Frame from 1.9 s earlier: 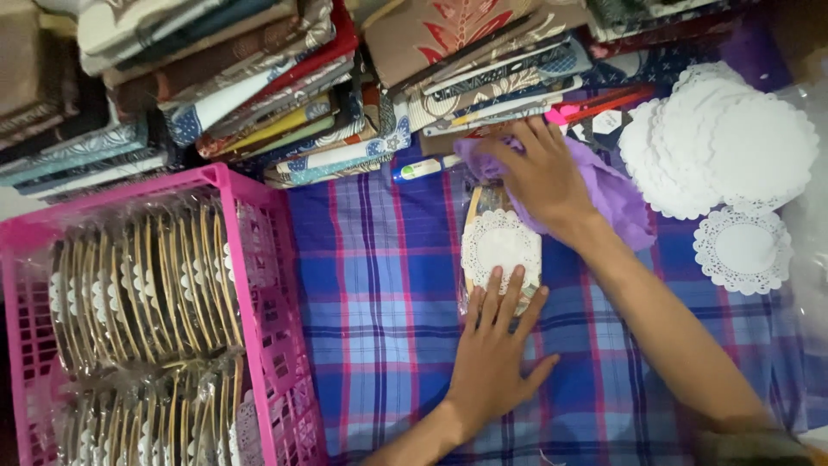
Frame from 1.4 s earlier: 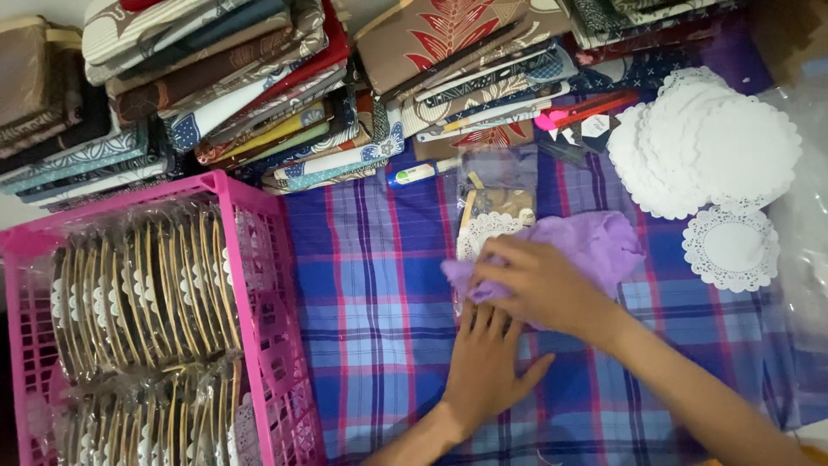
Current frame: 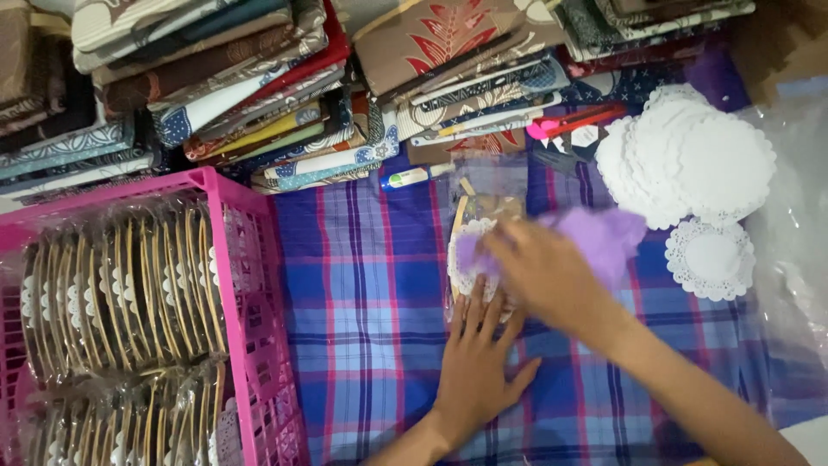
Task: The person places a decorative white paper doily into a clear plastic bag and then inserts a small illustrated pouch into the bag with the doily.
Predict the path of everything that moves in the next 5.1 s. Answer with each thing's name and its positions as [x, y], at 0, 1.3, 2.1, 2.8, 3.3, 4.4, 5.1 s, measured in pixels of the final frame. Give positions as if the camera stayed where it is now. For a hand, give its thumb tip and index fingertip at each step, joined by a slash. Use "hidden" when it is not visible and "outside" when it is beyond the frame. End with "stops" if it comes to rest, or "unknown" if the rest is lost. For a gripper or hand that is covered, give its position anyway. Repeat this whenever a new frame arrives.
purple cloth: [585, 242] [646, 218] [658, 194] [507, 230] stops
clear bag with patterned pouch and doily: [484, 243] [485, 256] [461, 223] [456, 189] [409, 198] [424, 209] [421, 210]
left hand: [539, 358]/[525, 303] [484, 300]/[416, 251] [418, 251]/[423, 214] [390, 213]/[413, 203] [400, 208]/[396, 197] [419, 230]/[423, 209] [423, 220]/[414, 208]
right hand: [502, 265]/[484, 238] [509, 154]/[501, 151] [561, 133]/[563, 156] [520, 180]/[519, 177] [463, 248]/[471, 216] [558, 193]/[550, 177] [535, 202]/[519, 142]

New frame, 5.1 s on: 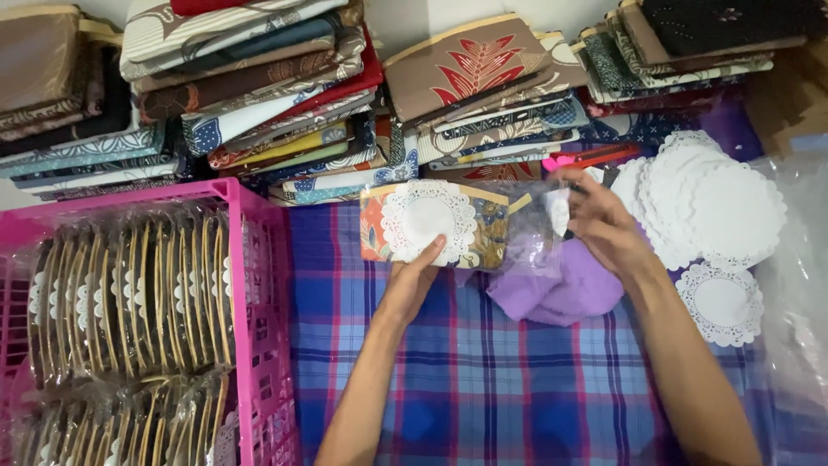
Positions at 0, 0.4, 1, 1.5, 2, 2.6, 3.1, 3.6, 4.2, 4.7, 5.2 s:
small dark card with white hexagon label: [559, 211] [529, 228] [514, 230] [513, 231] [505, 237] [478, 241] [455, 240] [450, 229] stops
left hand: [445, 236]/[433, 222] [442, 247]/[440, 227] [456, 259]/[454, 246] [463, 258]/[441, 231] [455, 247]/[438, 228] [458, 250]/[433, 226] [458, 251]/[435, 223] [459, 258]/[439, 230] [459, 255]/[439, 225] [461, 255]/[444, 225] [454, 251]/[433, 226]
right hand: [560, 229]/[548, 167] [552, 246]/[547, 219] [538, 237]/[532, 217] [532, 226]/[531, 223] [522, 236]/[523, 228] [514, 235]/[522, 238] [490, 276]/[508, 260] [505, 259]/[496, 252] [501, 262]/[489, 222] [513, 259]/[483, 233] [493, 261]/[511, 205]

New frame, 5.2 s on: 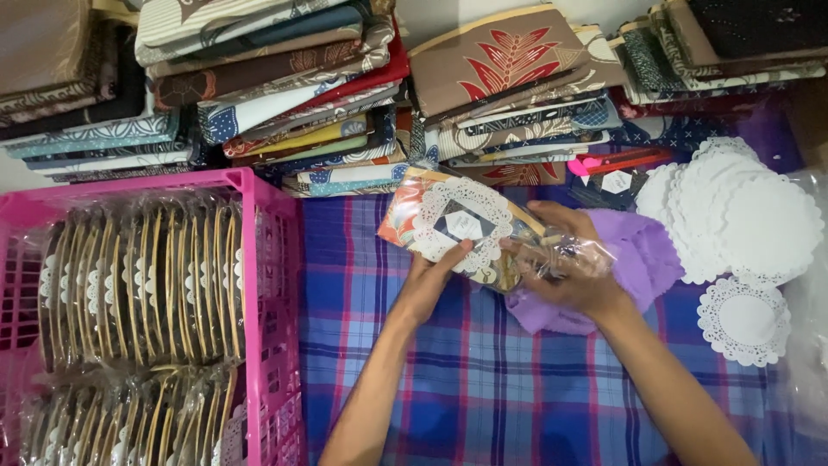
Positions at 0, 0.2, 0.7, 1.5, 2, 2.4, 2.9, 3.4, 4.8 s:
clear bag with patterned pouch and doily: [464, 228] [463, 228] [451, 217] [480, 244] [475, 297] [476, 294] stops
small dark card with white hexagon label: [463, 225] [463, 226] [440, 217] [483, 243] [481, 306] stops
left hand: [467, 252]/[446, 224] [469, 249]/[451, 221] [460, 226]/[454, 222] [506, 276]/[483, 244] [471, 250]/[487, 221] [475, 249]/[488, 210] [481, 252]/[484, 205] [484, 259]/[483, 208] [475, 243]/[483, 215]
right hand: [510, 266]/[532, 209] [517, 275]/[520, 227] [572, 248]/[568, 161] [533, 237]/[549, 189] [510, 271]/[507, 236] [510, 261]/[507, 226] [511, 262]/[503, 237] [496, 265]/[501, 240] [512, 243]/[529, 182]

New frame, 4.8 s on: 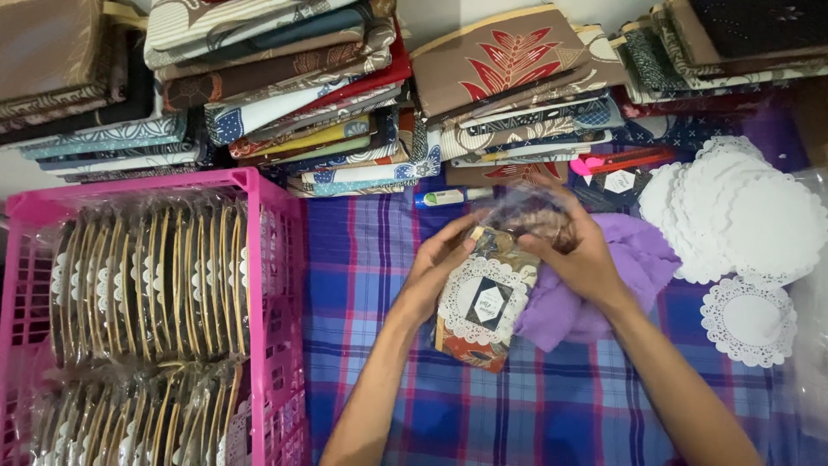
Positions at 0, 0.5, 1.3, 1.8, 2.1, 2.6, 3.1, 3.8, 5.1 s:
clear bag with patterned pouch and doily: [485, 295] [482, 288] [493, 303] [492, 303] [486, 302] [502, 280] [504, 267] stops
small dark card with white hexagon label: [489, 303] [484, 299] [497, 316] [496, 315] [486, 310] [504, 286] [508, 272] [507, 276] hidden
left hand: [477, 242]/[486, 215] [464, 239]/[452, 190] [467, 239]/[427, 187] [464, 239]/[404, 192] [448, 230]/[403, 193] [467, 234]/[457, 200] [457, 233]/[460, 234] [462, 228]/[456, 242] [472, 234]/[455, 228]
right hand: [514, 243]/[531, 181] [570, 221]/[577, 201] [521, 240]/[520, 247] [517, 245]/[541, 210] [508, 296]/[511, 230] [530, 249]/[528, 240] [530, 230]/[539, 214] [523, 228]/[520, 216] [494, 265]/[482, 217]

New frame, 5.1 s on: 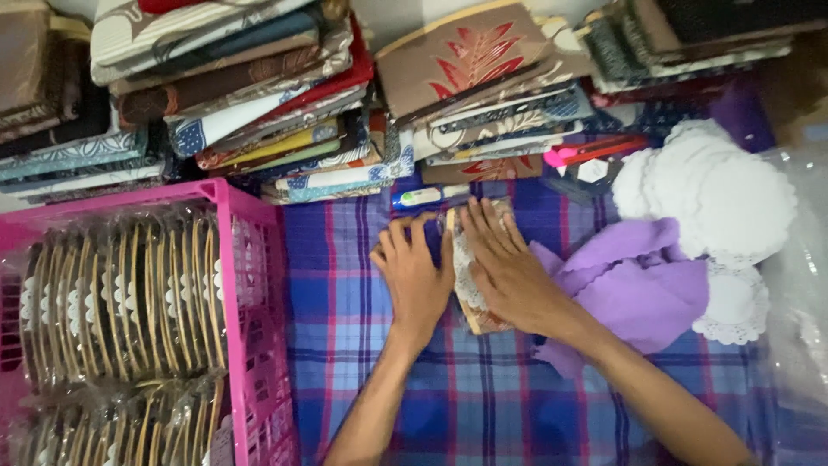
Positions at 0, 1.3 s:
left hand: [451, 231]/[434, 225] [470, 234]/[438, 187]
right hand: [476, 261]/[462, 213] [505, 215]/[504, 203]

